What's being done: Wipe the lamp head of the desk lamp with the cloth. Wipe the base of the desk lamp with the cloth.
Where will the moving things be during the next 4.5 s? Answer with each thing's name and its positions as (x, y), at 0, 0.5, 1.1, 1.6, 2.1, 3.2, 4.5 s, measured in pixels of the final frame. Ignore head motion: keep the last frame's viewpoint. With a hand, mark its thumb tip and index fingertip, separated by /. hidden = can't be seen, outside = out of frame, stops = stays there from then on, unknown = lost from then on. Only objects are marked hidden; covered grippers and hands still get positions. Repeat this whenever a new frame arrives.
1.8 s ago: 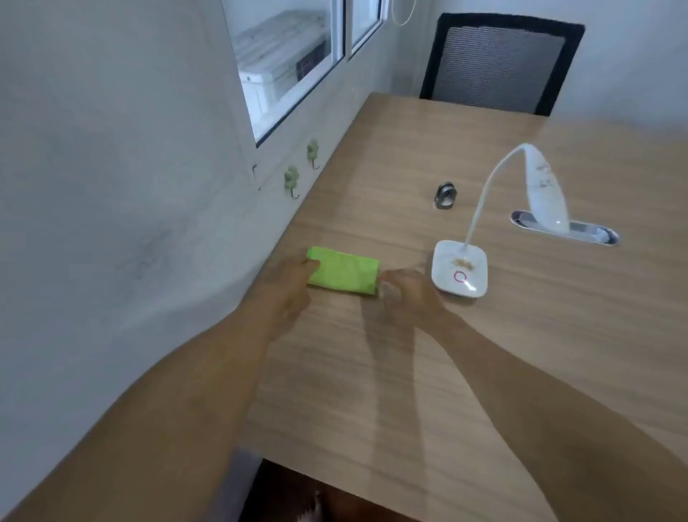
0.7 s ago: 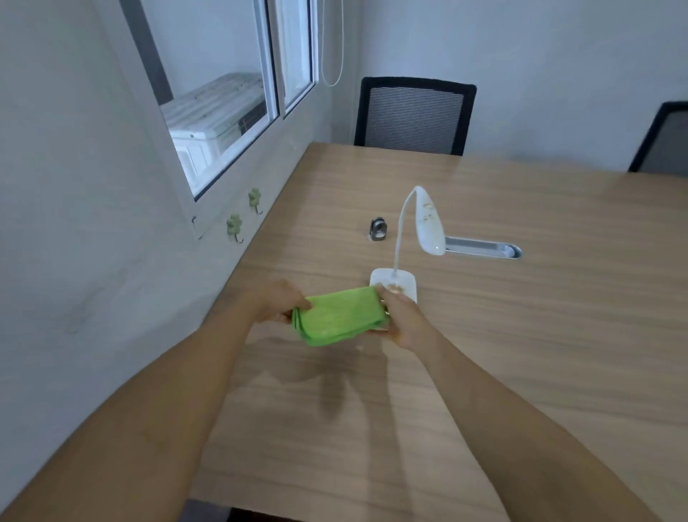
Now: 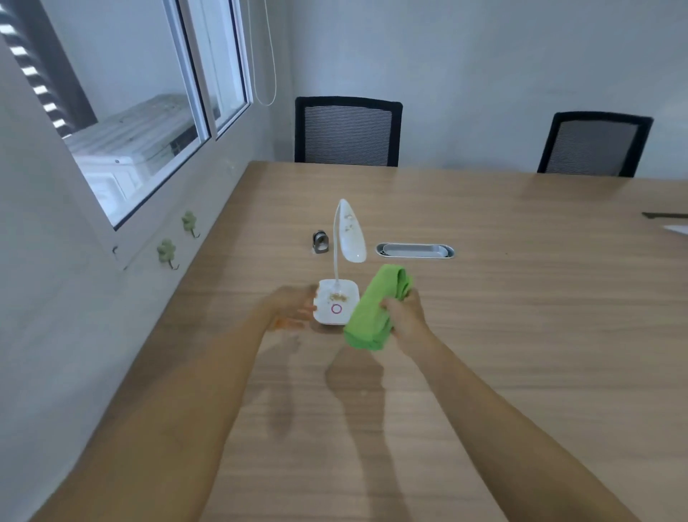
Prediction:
green cloth: (376, 307) (367, 194) (359, 262) (364, 230) (358, 218) (388, 292) (337, 294)
left hand: (322, 286)/(321, 303) (346, 193)/(343, 204) (348, 202)/(347, 207) (350, 202)/(349, 209) (344, 207)/(348, 208) (346, 200)/(346, 206) (322, 314)/(320, 287)
right hand: (384, 305)/(386, 292) (392, 200)/(372, 178) (400, 259)/(362, 254) (396, 238)/(366, 224) (399, 218)/(367, 211) (424, 300)/(403, 284) (356, 293)/(339, 290)

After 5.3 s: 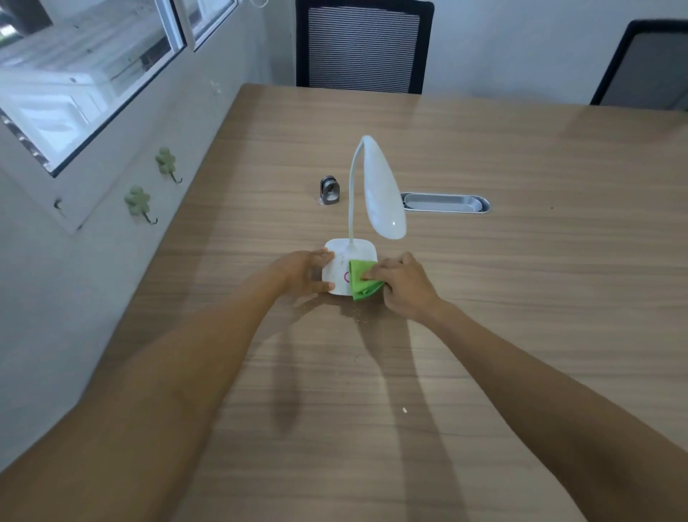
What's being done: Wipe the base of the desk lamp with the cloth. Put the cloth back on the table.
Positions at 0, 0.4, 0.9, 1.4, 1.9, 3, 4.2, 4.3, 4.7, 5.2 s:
green cloth: (364, 279) (388, 295) (373, 308) (326, 304) (301, 234) (314, 275) (324, 257) (321, 271) (244, 297) (256, 300)
left hand: (332, 284)/(329, 250) (332, 282)/(331, 248) (343, 295)/(347, 285) (320, 304)/(323, 288) (292, 242)/(287, 236) (311, 301)/(317, 298) (315, 274)/(318, 267) (311, 286)/(317, 281) (242, 277)/(249, 271) (256, 300)/(265, 273)
right hand: (390, 282)/(362, 277) (415, 296)/(391, 284) (388, 307)/(380, 290) (353, 285)/(349, 272) (382, 300)/(367, 273) (382, 290)/(366, 272) (382, 290)/(366, 272) (382, 290)/(365, 272) (383, 293)/(369, 277) (383, 299)/(369, 274)

